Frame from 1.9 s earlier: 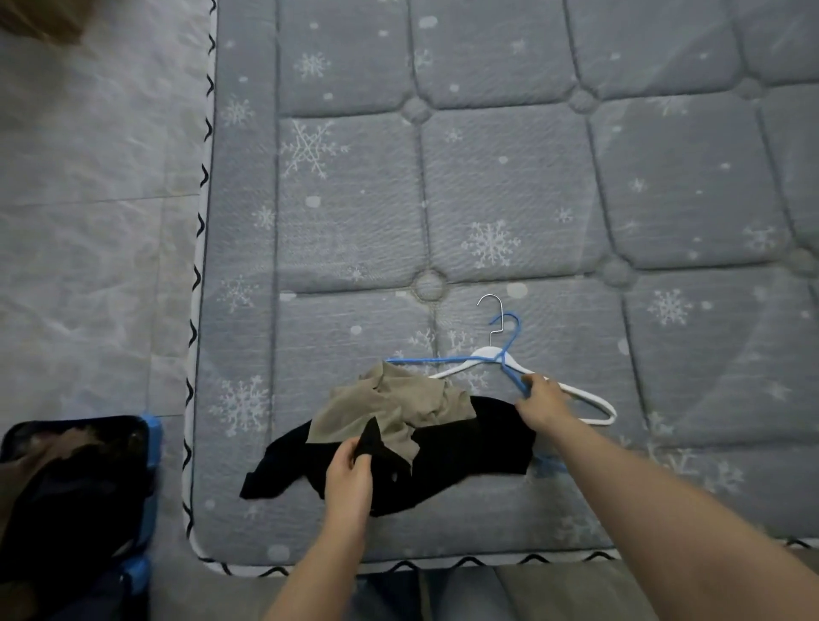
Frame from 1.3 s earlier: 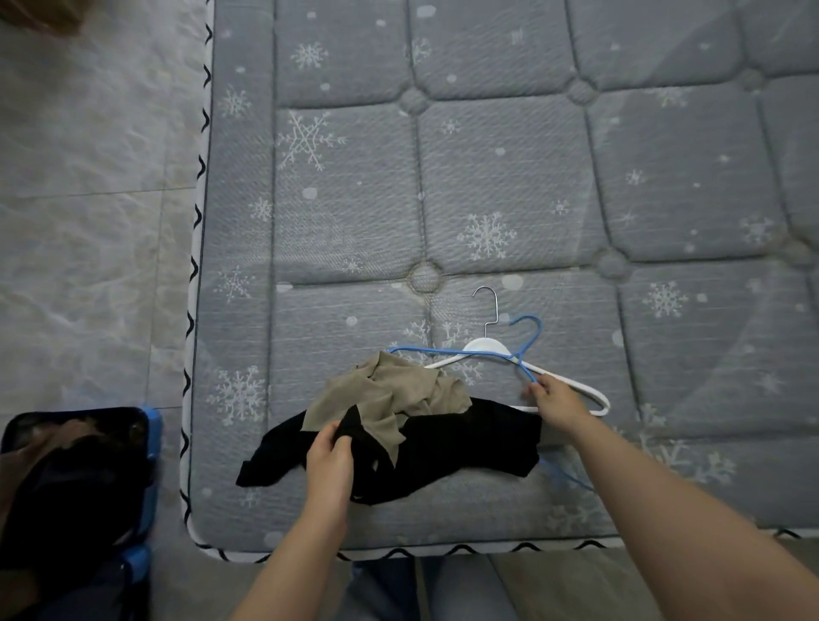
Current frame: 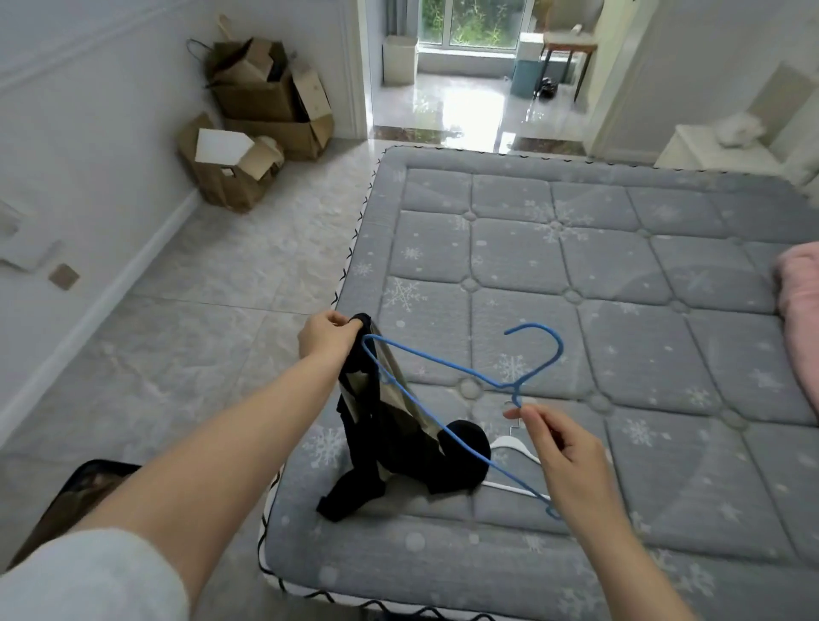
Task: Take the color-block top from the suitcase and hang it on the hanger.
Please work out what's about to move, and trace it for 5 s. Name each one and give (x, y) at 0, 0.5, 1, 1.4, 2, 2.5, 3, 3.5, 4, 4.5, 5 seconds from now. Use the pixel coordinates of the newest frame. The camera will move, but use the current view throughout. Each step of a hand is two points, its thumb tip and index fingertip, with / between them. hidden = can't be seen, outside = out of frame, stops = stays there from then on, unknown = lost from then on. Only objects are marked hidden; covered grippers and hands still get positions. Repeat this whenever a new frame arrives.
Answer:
black and khaki color-block top: (388, 433) (383, 419) (373, 416) (380, 414) (416, 427) (426, 416) (441, 412) (439, 420) (432, 424) (441, 447) (446, 450)
blue hanger: (493, 394) (474, 388) (440, 386) (441, 378) (465, 372) (492, 327) (535, 323) (510, 313) (468, 315) (443, 368) (486, 358)
left hand: (361, 316)/(355, 323) (350, 311)/(348, 314) (359, 318)/(361, 315) (375, 326)/(385, 319) (436, 353)/(436, 351) (465, 323)/(445, 321) (509, 321)/(486, 320) (484, 312)/(461, 322) (445, 324)/(428, 336) (421, 383)/(406, 383) (464, 375)/(438, 372)
right hand: (530, 412)/(508, 412) (503, 403)/(490, 415) (460, 401)/(449, 415) (462, 390)/(449, 411) (485, 378)/(469, 392) (509, 419)/(516, 428) (503, 406)/(504, 392) (528, 405)/(512, 406) (569, 411)/(567, 397) (589, 390)/(591, 397) (531, 383)/(510, 379)

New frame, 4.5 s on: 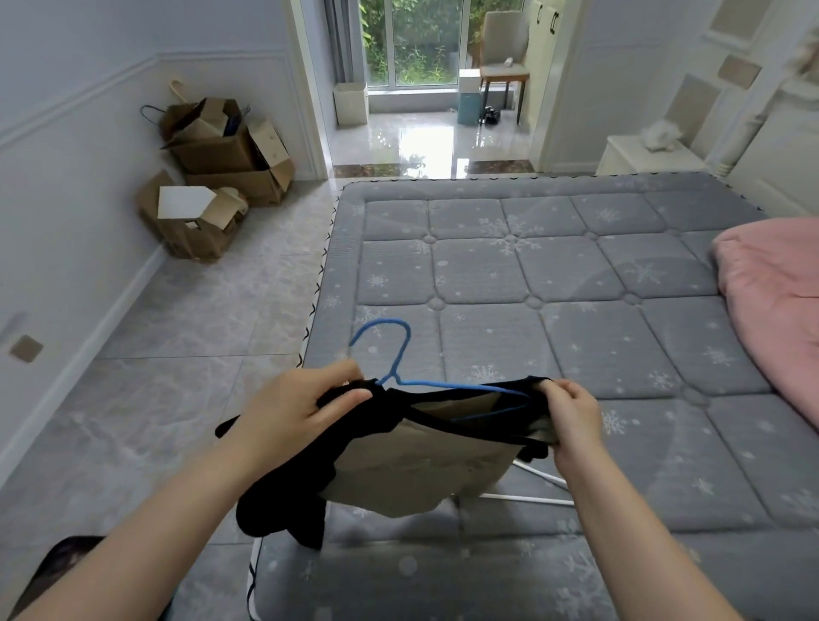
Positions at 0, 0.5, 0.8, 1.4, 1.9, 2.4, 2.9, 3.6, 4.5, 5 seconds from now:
black and khaki color-block top: (397, 455) (397, 454) (393, 446) (408, 376) (396, 370) (398, 382) (419, 375) (400, 373) (267, 375) (276, 430)
blue hanger: (397, 382) (429, 366) (424, 338) (476, 226) (500, 228) (505, 208) (502, 225) (485, 176) (269, 142) (141, 241)
left hand: (364, 394)/(354, 397) (404, 382)/(382, 383) (388, 349)/(377, 353) (308, 297)/(241, 236) (265, 227)/(287, 253) (286, 217)/(302, 222) (267, 241)/(283, 256) (272, 196)/(271, 210) (24, 211)/(33, 224) outside
right hand: (532, 383)/(534, 389) (468, 382)/(449, 381) (464, 359)/(468, 354) (510, 262)/(509, 270) (533, 263)/(524, 268) (538, 252)/(523, 257) (557, 255)/(543, 237) (569, 220)/(546, 227) (405, 223)/(392, 245) (323, 254)/(325, 285)

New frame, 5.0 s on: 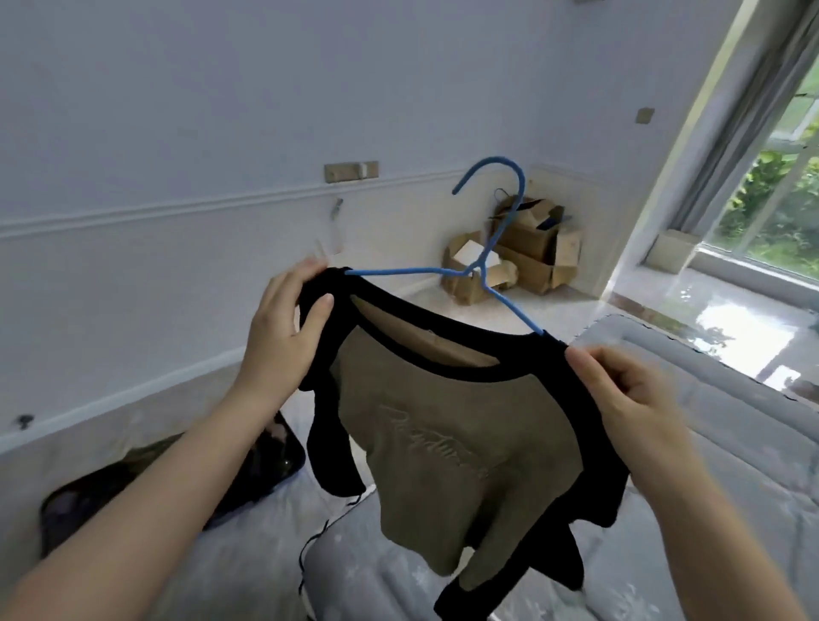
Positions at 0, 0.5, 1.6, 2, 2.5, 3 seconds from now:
black and khaki color-block top: (450, 429) (238, 540) outside hidden hidden hidden
blue hanger: (473, 274) (133, 379) hidden hidden hidden hidden
left hand: (326, 298)/(329, 267) outside unknown
right hand: (569, 346)/(553, 367) (285, 422)/(313, 456) unknown

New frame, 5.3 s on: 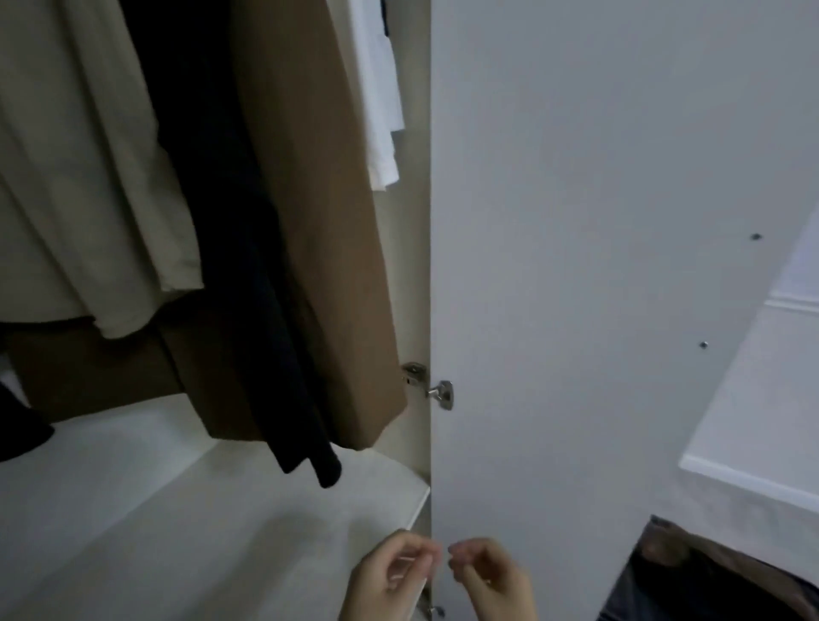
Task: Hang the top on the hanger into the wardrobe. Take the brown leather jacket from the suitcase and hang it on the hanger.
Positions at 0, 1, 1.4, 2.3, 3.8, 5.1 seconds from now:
brown leather jacket: (717, 576) (717, 576) (717, 576) (717, 576) (727, 566) (749, 567)

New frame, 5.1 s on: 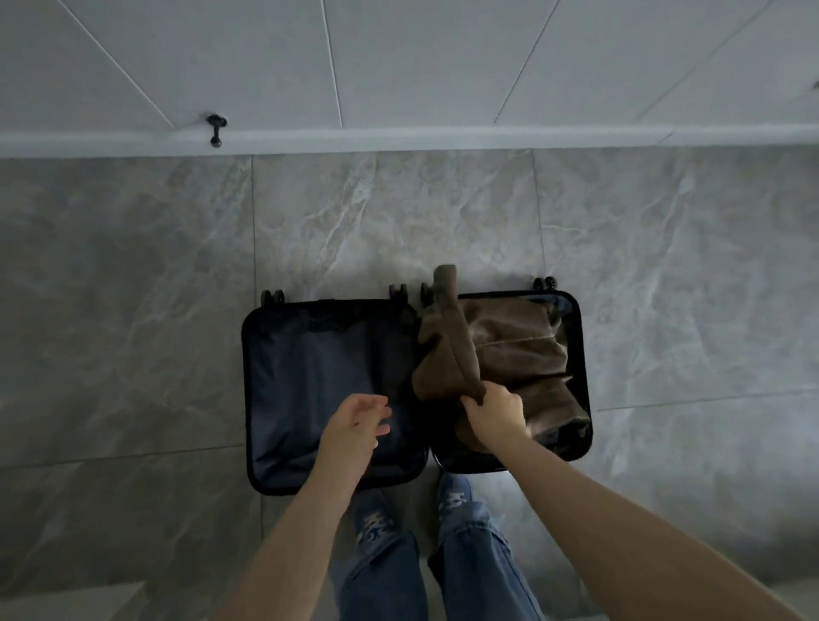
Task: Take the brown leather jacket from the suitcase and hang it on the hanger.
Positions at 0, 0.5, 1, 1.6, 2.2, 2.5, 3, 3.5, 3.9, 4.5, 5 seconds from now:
brown leather jacket: (496, 365) (618, 443) hidden hidden hidden hidden hidden hidden hidden outside outside
left hand: (380, 407)/(390, 405) (509, 574)/(516, 586) unknown
right hand: (466, 395)/(473, 392) (783, 491)/(797, 536) unknown

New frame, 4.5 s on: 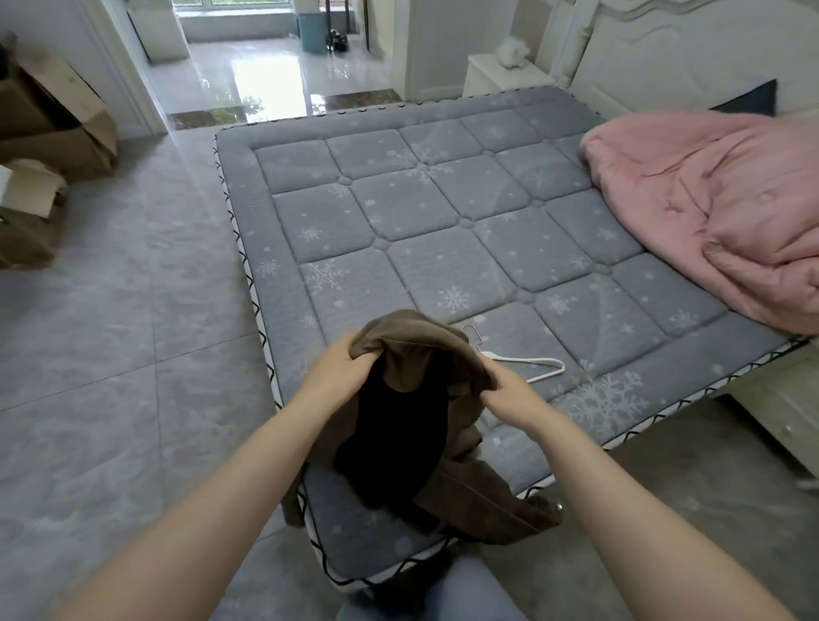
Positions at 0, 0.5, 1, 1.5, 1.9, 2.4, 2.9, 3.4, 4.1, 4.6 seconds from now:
white hanger: (505, 365) (505, 365) (505, 365) (493, 366) (500, 371) (498, 372) (506, 338) (503, 322) (441, 356) (444, 357)
brown leather jacket: (409, 429) (454, 400) (449, 390) (435, 388) (432, 392) (444, 385) (426, 408) (394, 414) (398, 413) (409, 410)
left hand: (380, 346)/(378, 335) (461, 333)/(444, 329) (466, 355)/(451, 362) (456, 363)/(443, 372) (450, 371)/(438, 375) (441, 360)/(438, 360) (361, 347)/(351, 352) (323, 332)/(292, 330) (349, 308)/(344, 296) (408, 338)/(408, 319)
right hand: (488, 397)/(465, 356) (536, 372)/(523, 349) (526, 360)/(514, 347) (508, 371)/(498, 353) (499, 366)/(502, 365) (480, 366)/(488, 377) (487, 319)/(499, 336) (496, 301)/(508, 328) (437, 335)/(428, 349) (430, 326)/(432, 348)

